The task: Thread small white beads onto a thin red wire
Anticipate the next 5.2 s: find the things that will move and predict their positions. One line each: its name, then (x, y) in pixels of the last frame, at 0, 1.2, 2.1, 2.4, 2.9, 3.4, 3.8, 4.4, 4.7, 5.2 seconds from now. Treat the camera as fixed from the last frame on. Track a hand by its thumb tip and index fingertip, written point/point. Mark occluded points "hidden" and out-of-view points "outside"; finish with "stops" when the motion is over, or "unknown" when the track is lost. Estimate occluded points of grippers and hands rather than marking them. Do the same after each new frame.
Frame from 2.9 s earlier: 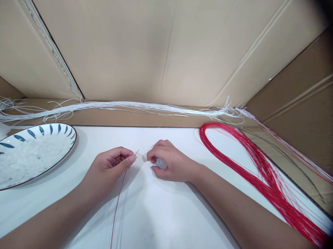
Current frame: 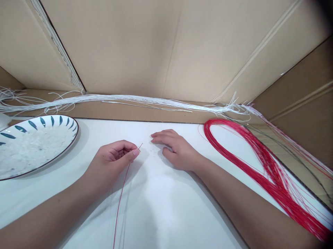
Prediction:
thin red wire: (121, 196) (120, 197) (120, 198) (121, 198) (120, 198) (121, 199) (121, 202) (124, 210) (124, 216) (125, 212)
right hand: (166, 149)/(151, 144) (167, 147)/(153, 152) (167, 149)/(154, 156) (166, 148)/(154, 156) (161, 152)/(153, 153) (154, 154)/(148, 154) (154, 152)/(147, 155) (151, 153)/(146, 156) (151, 149)/(148, 153) (154, 150)/(152, 155)

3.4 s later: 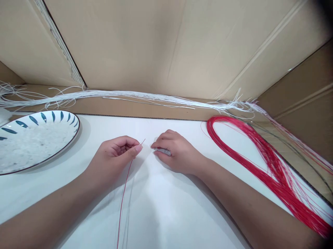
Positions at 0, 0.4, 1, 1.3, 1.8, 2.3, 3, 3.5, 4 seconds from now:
thin red wire: (123, 194) (123, 197) (127, 204) (127, 210) (127, 206) (127, 208) (141, 201) hidden hidden
left hand: (143, 146)/(141, 152) (143, 145)/(141, 151) (142, 145)/(142, 149) (142, 146)/(142, 150) (143, 145)/(142, 149) (143, 145)/(142, 149) (138, 131)/(140, 132) unknown
right hand: (156, 150)/(150, 150) (156, 148)/(149, 151) (153, 149)/(148, 152) (153, 145)/(150, 149) (156, 146)/(154, 151) (154, 150)/(151, 154) (115, 161)/(106, 173) (46, 137)/(42, 147) (109, 176)/(104, 180)

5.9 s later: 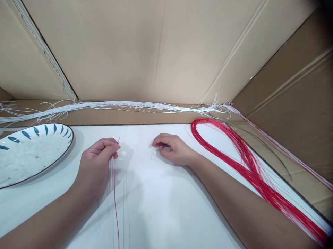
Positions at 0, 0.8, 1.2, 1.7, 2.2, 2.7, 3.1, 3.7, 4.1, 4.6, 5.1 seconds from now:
right hand: (162, 151)/(153, 149) (162, 159)/(156, 156) (159, 161)/(153, 158) (160, 162)/(154, 159) (158, 162)/(151, 157) (158, 162)/(151, 157) (160, 159)/(151, 156) (156, 160)/(149, 157) (159, 159)/(153, 156) (154, 163)/(148, 158) (157, 161)/(150, 160)

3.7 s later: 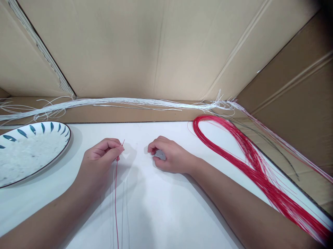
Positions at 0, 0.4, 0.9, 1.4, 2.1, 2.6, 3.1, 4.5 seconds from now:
left hand: (122, 148)/(118, 152) (122, 147)/(119, 153) (123, 147)/(120, 153) (124, 147)/(120, 153) (124, 148)/(121, 154) (125, 148)/(121, 153) (125, 148)/(122, 153) (127, 153)/(125, 160)
right hand: (157, 158)/(150, 155) (160, 157)/(153, 155) (155, 162)/(149, 156) (157, 159)/(150, 159) (154, 158)/(148, 157) (149, 159)/(148, 151) (150, 156)/(147, 149) (168, 149)/(157, 147)

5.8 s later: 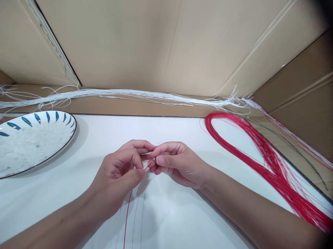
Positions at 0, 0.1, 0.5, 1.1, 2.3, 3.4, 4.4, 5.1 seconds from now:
thin red wire: (129, 203) (128, 204) (130, 210) (131, 210) (134, 210) (134, 210) (141, 204) (141, 199)
left hand: (144, 167)/(137, 180) (143, 168)/(136, 180) (147, 169)/(139, 180) (147, 168)/(139, 179) (146, 167)/(144, 177) (147, 167)/(145, 177) (153, 161)/(147, 165) (151, 157)/(149, 170)
right hand: (156, 160)/(154, 157) (157, 159)/(154, 156) (153, 158)/(153, 159) (152, 162)/(152, 161) (151, 162)/(151, 161) (150, 162)/(151, 161) (151, 161)/(155, 166) (153, 154)/(153, 151)

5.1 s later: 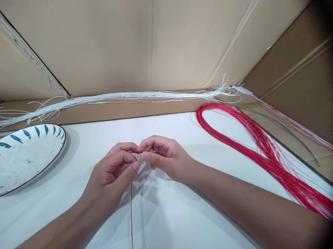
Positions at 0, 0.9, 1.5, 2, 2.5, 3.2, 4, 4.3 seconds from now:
thin red wire: (131, 201) (130, 202) (133, 207) (135, 211) stops
small white bead: hidden (149, 143) (144, 156) stops
left hand: (139, 158)/(139, 172) (136, 159)/(136, 172) (140, 164)/(141, 178) (141, 164)/(142, 176) (141, 163)/(142, 177) (140, 164)/(143, 174) stops
right hand: (139, 156)/(141, 153) (152, 141)/(149, 145) (141, 150)/(144, 160) (142, 150)/(146, 162) (141, 151)/(145, 163) stops

